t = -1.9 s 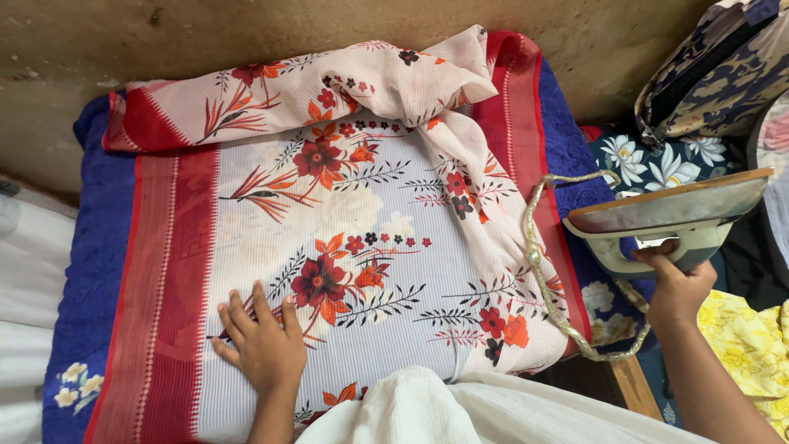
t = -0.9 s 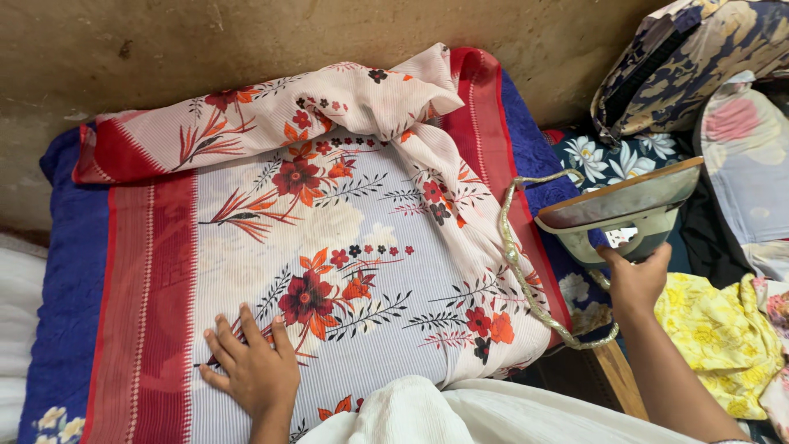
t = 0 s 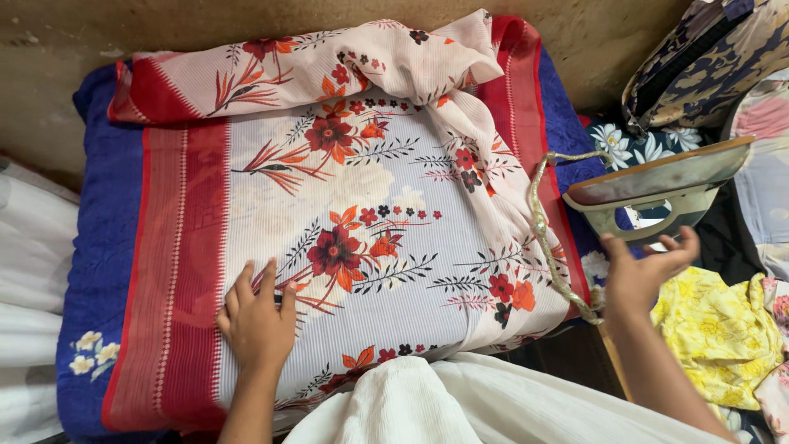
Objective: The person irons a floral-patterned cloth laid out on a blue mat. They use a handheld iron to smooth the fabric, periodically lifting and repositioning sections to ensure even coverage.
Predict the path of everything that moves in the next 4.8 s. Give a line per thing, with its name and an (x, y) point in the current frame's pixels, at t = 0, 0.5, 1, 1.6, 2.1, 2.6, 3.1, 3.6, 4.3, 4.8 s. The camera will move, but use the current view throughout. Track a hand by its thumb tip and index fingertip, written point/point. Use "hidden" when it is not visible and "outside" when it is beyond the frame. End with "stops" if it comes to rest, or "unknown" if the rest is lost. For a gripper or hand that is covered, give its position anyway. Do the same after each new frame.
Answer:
floral cloth with red border: (345, 216) (345, 216) (338, 232) (339, 237) (337, 239) (347, 199) (334, 171) (338, 169) (317, 157) (319, 195)
left hand: (293, 286)/(272, 261) (276, 302)/(256, 291) (267, 326)/(246, 315) (233, 338)/(228, 333) (141, 244)/(131, 250) (41, 5)/(44, 27) (168, 30)/(161, 30) (269, 128)/(252, 110) (235, 183)/(208, 165) (231, 282)/(207, 262)
right hand: (604, 240)/(685, 229) (453, 289)/(458, 261) (484, 281)/(506, 258) (509, 280)/(509, 286) (572, 195)/(569, 200) outside (433, 44)/(441, 46) (390, 114)/(414, 90) (412, 125)/(416, 107) (426, 290)/(427, 272)

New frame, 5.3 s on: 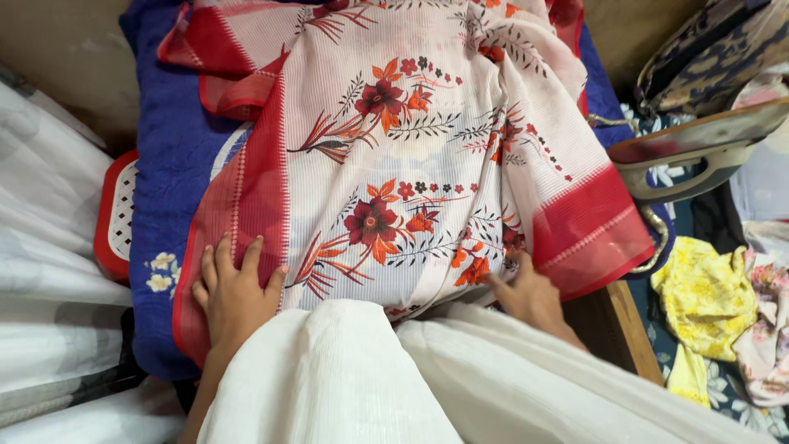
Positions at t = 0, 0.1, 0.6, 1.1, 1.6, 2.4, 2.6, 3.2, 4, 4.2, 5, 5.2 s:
floral cloth with red border: (394, 160) (397, 162) (407, 188) (401, 185) (405, 182) (414, 163) (414, 156) (435, 149) (397, 157) (404, 151) (398, 159) (403, 152)
left hand: (285, 270)/(258, 239) (283, 270)/(258, 244) (247, 269)/(239, 267) (268, 299)/(224, 268) (247, 286)/(235, 288) (279, 151)/(282, 161) (263, 96)/(288, 115) (279, 44)/(269, 62) (209, 31)/(228, 40) (248, 23)/(271, 49) (199, 36)/(181, 24) (244, 84)/(215, 66)
right hand: (490, 276)/(515, 253) (477, 278)/(515, 256) (562, 263)/(576, 250) (512, 283)/(549, 272) (587, 271)/(593, 272) (461, 212)/(492, 195) (465, 210)/(492, 192) (471, 207)/(499, 189) (473, 184)/(491, 189) (458, 85)/(472, 84) (415, 111)/(426, 76) (407, 101)/(421, 73)

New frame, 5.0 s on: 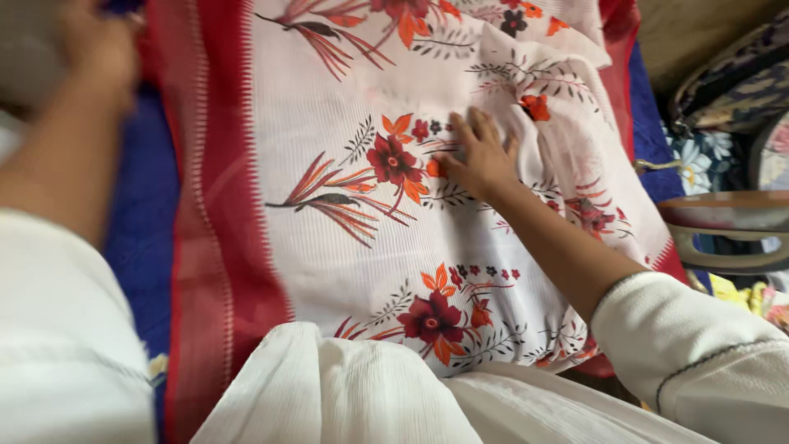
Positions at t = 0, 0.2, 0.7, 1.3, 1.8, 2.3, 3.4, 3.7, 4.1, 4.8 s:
pale green corded clothes iron: (730, 228) (730, 228) (730, 228) (730, 228) (730, 228) (730, 228) (730, 228) (730, 228) (726, 236) outside
floral cloth with red border: (401, 191) (421, 190) stops
left hand: (147, 13)/outside (212, 95)/(171, 61) (233, 239)/(188, 204) (209, 325)/(177, 294) (175, 387)/(161, 357) (261, 374)/(252, 336) (489, 308)/(491, 271) (552, 284)/(556, 251) (557, 271)/(561, 237) (516, 282)/(521, 256)
right hand: (433, 155)/(454, 109) (428, 151)/(449, 111) (441, 228)/(457, 199) (483, 297)/(500, 258) (492, 380)/(502, 346) (492, 376)/(507, 336) (593, 304)/(590, 289) (707, 296)/(769, 302) (714, 263)/(721, 253) outside

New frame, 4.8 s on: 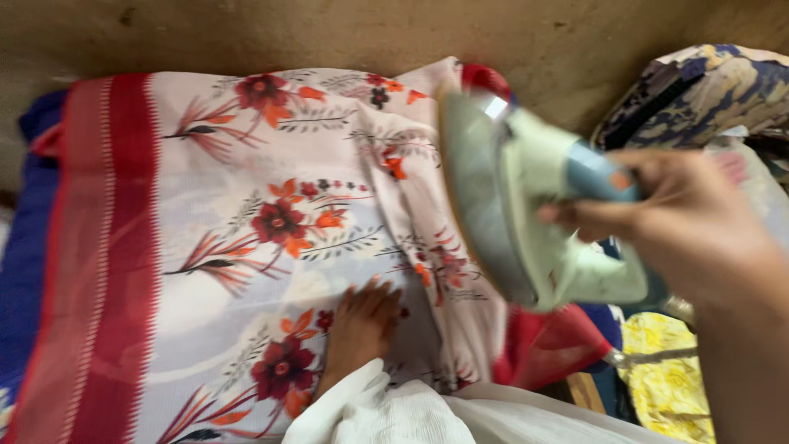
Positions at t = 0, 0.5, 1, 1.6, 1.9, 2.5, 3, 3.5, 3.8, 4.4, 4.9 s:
pale green corded clothes iron: (533, 203) (261, 362) (210, 289) (181, 208) (163, 269) (152, 304) (154, 240) (147, 365) (144, 391) (185, 235) (188, 195)
floral cloth with red border: (296, 253) (296, 253) (296, 253) (296, 253) (296, 253) (289, 231) (274, 242) (237, 252) stops
left hand: (388, 319)/(390, 292) (141, 381)/(114, 349) (125, 383)/(91, 355) (126, 385)/(90, 357) (102, 373)/(58, 353) (82, 374)/(78, 363) (83, 380)/(76, 364) (12, 388)/(21, 374) (4, 381)/(30, 364) (147, 342)/(125, 304) (155, 335)/(133, 299)
right hand: (556, 226)/(566, 204) (254, 354)/(289, 348) (189, 260)/(229, 263) (143, 187)/(184, 178) (140, 269)/(172, 254) (136, 286)/(172, 285) (127, 217)/(150, 220) (151, 379)/(153, 347) (142, 398)/(174, 360) (174, 217)/(194, 208) (169, 182)/(187, 173)

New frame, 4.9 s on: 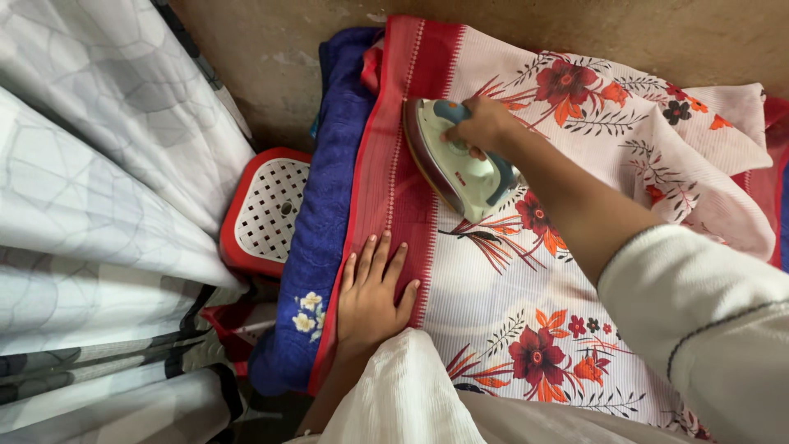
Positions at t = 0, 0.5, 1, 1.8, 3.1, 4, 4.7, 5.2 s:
pale green corded clothes iron: (459, 158) (503, 254) (568, 239) (603, 285) (635, 311) (656, 311) (640, 277) (618, 253)
floral cloth with red border: (542, 228) (542, 228) (542, 228) (542, 228) (539, 219) (568, 207) (572, 214) (518, 219)
left hand: (415, 281)/(401, 242) (425, 276)/(408, 240) (428, 281)/(418, 239) (424, 279)/(415, 237) (502, 113)/(487, 99) (544, 183)/(546, 155) (430, 149)/(432, 119) (402, 67)/(407, 40)
right hand: (445, 140)/(456, 135) (497, 234)/(513, 227) (565, 218)/(578, 229) (606, 268)/(612, 270) (641, 299)/(640, 286) (657, 301)/(655, 286) (640, 255)/(643, 256) (610, 229)/(618, 233)

